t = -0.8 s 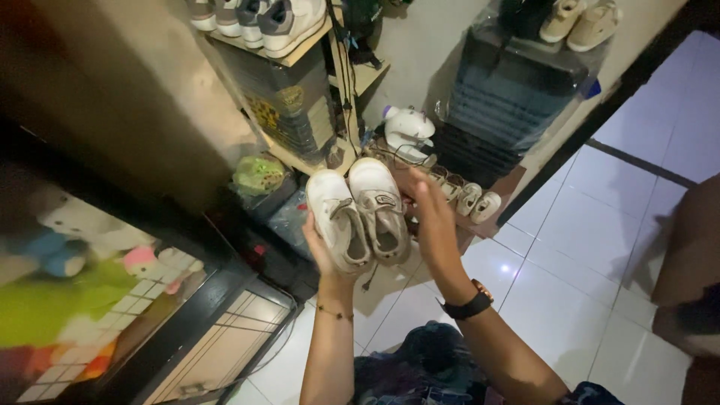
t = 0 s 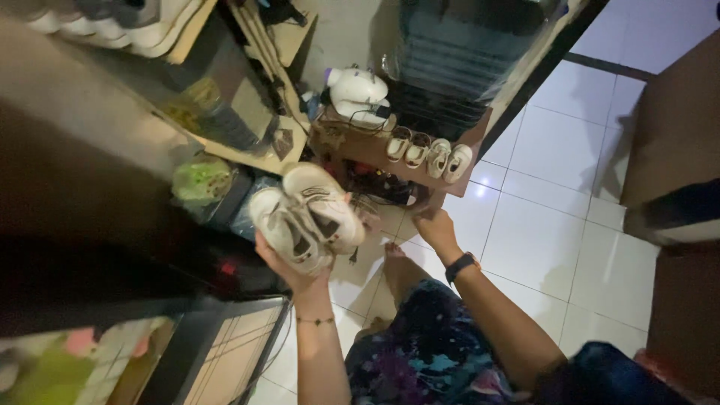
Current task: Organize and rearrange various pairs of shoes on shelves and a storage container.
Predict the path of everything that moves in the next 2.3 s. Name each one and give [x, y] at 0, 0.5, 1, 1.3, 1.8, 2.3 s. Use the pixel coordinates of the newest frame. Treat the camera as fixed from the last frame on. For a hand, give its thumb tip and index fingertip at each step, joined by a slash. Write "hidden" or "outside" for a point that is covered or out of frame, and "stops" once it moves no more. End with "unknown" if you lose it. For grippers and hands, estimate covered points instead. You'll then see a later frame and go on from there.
pair of small white sneakers: [306, 219] [267, 178] [286, 109] [282, 90] [270, 57] [256, 54]
left hand: [256, 227]/[290, 190] [228, 169]/[248, 141] [236, 120]/[256, 96] [231, 99]/[254, 71] [214, 64]/[234, 28] outside
right hand: [415, 218]/[418, 215] [429, 155]/[428, 145] outside outside outside outside

